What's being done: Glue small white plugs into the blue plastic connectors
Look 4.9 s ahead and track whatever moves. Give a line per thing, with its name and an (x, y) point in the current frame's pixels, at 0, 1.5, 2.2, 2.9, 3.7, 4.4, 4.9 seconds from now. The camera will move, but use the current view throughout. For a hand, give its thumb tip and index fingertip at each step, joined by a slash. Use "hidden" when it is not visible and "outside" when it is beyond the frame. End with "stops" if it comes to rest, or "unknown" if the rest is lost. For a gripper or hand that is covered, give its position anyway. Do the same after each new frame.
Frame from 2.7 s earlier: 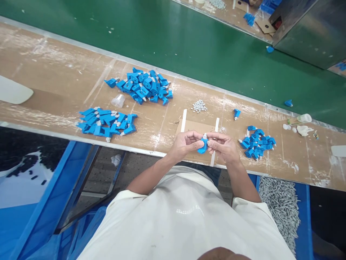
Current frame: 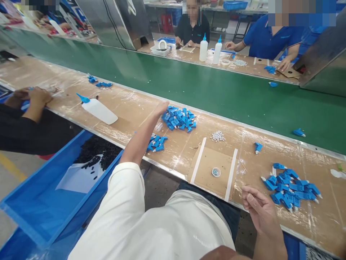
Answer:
blue plastic connector: (258, 147) (287, 156) (238, 181) (223, 168) (208, 161) (210, 163) (217, 170)
thin wooden glue stick: hidden hidden hidden hidden (220, 173) (223, 172) (229, 172)
left hand: (174, 99)/(172, 104) (219, 151)/(222, 149) (235, 176)/(231, 182) (220, 166)/(223, 170) (208, 158)/(210, 160) (209, 161)/(208, 160) (217, 168)/(216, 173)
right hand: (249, 195)/(243, 190) (283, 161)/(279, 160) (238, 184)/(236, 170) (235, 176)/(232, 172) (218, 172)/(216, 173) (224, 169)/(224, 174) (238, 171)/(235, 172)

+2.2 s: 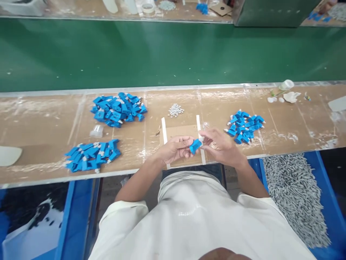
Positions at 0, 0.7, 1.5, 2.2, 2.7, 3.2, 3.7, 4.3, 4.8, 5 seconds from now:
blue plastic connector: (196, 145) (181, 140) (169, 140) (171, 142) (180, 145) (179, 147) (179, 148) (174, 150) (165, 144) (165, 143)
left hand: (196, 141)/(197, 146) (179, 139)/(187, 140) (170, 135)/(173, 137) (170, 139)/(171, 137) (180, 141)/(183, 145) (180, 142)/(182, 149) (179, 143)/(184, 147) (173, 146)/(180, 148) (164, 142)/(166, 141) (163, 140)/(166, 140)
right hand: (203, 145)/(197, 134) (199, 139)/(197, 137) (186, 143)/(187, 143) (190, 137)/(193, 141) (197, 134)/(198, 135) (195, 138)/(194, 137) (193, 140)/(191, 142) (197, 136)/(196, 135) (191, 121)/(189, 118) (185, 111)/(183, 111)

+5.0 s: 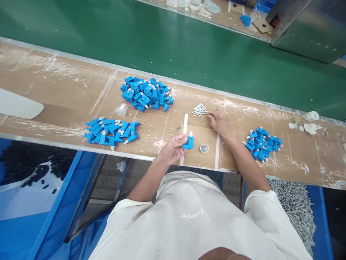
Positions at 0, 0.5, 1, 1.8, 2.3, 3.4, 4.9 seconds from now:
blue plastic connector: (189, 142) (189, 143) (198, 142) (200, 146) (202, 157) (206, 155) (208, 161)
small white plug: hidden hidden (213, 137) (213, 145) (212, 152) (213, 155) hidden
left hand: (189, 139)/(189, 139) (189, 141)/(189, 138) (200, 138)/(199, 136) (202, 142)/(202, 141) (204, 153)/(202, 152) (207, 152)/(207, 149) (211, 158)/(206, 157)
right hand: (209, 115)/(205, 115) (210, 118)/(207, 117) (216, 138)/(213, 137) (217, 145)/(213, 143) (216, 154)/(207, 150) (217, 156)/(215, 153) (213, 159)/(213, 157)

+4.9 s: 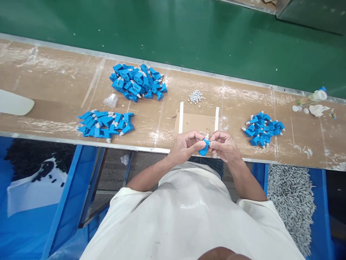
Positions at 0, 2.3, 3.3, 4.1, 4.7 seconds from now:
blue plastic connector: hidden hidden (226, 138) (184, 130) (186, 131)
right hand: (209, 144)/(210, 143) (286, 122)/(284, 125) (226, 141)/(228, 127) (204, 135)/(205, 132) (205, 133)/(203, 136)

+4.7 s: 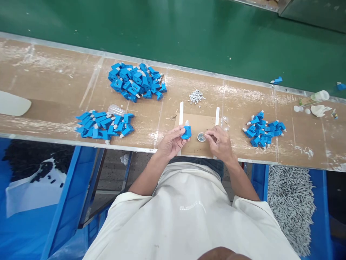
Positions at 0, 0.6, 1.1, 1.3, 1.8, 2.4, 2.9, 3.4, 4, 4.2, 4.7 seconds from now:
blue plastic connector: (187, 132) (197, 139) (197, 140) (198, 141) (197, 141) (185, 136) (174, 139) (175, 139) (176, 137) (175, 133) (186, 128)
blue plastic connector: (277, 80) (277, 80) (277, 80) (277, 80) (277, 80) (277, 80) (247, 73) (250, 104) hidden hidden hidden
thin wooden glue stick: (206, 135) (214, 134) (210, 136) (209, 136) (209, 137) (207, 132) hidden hidden hidden hidden hidden
small white plug: hidden hidden hidden hidden hidden hidden hidden hidden hidden (199, 104) (201, 128)
left hand: (188, 128)/(186, 129) (199, 135)/(199, 138) (199, 137)/(199, 141) (198, 137)/(199, 141) (198, 137)/(200, 140) (186, 133)/(187, 132) (172, 137)/(177, 138) (174, 135)/(177, 134) (175, 133)/(178, 133) (176, 129)/(176, 129) (186, 125)/(187, 125)
right hand: (206, 134)/(204, 137) (223, 129)/(221, 131) (217, 136)/(214, 133) (216, 137)/(212, 133) (215, 139)/(211, 137) (211, 134)/(206, 131) (249, 79)/(247, 70) (247, 106)/(242, 101) (201, 108)/(201, 111) (199, 107)/(201, 110) (203, 127)/(203, 127)

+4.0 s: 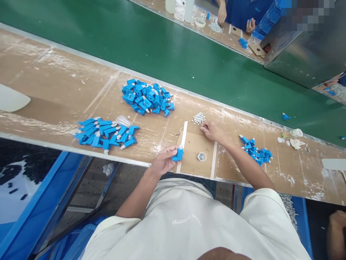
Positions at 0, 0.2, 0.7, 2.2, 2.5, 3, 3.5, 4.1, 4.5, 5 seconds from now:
blue plastic connector: (178, 155) (178, 151) (190, 148) (198, 155) (198, 155) (200, 155) (205, 158) (194, 144) hidden hidden
blue plastic connector: (286, 117) (286, 117) (286, 117) (286, 117) (286, 117) (286, 117) (286, 117) (286, 117) (286, 117) (253, 104)
small white plug: hidden (201, 126) (205, 151) (203, 154) (203, 154) hidden hidden hidden hidden hidden
left hand: (178, 152)/(180, 150) (179, 148)/(179, 147) (191, 146)/(191, 145) (199, 153)/(199, 152) (198, 153)/(199, 152) (200, 154)/(200, 153) (206, 156)/(205, 157) (195, 141)/(193, 140) (129, 81)/(129, 87) (175, 126)/(172, 130)
right hand: (201, 128)/(201, 131) (201, 128)/(201, 131) (207, 151)/(205, 149) (205, 155)/(204, 154) (203, 155)/(202, 153) (205, 156)/(201, 148) (209, 157)/(205, 150) (216, 160)/(206, 143) (241, 150)/(240, 146) (249, 107)/(254, 102)

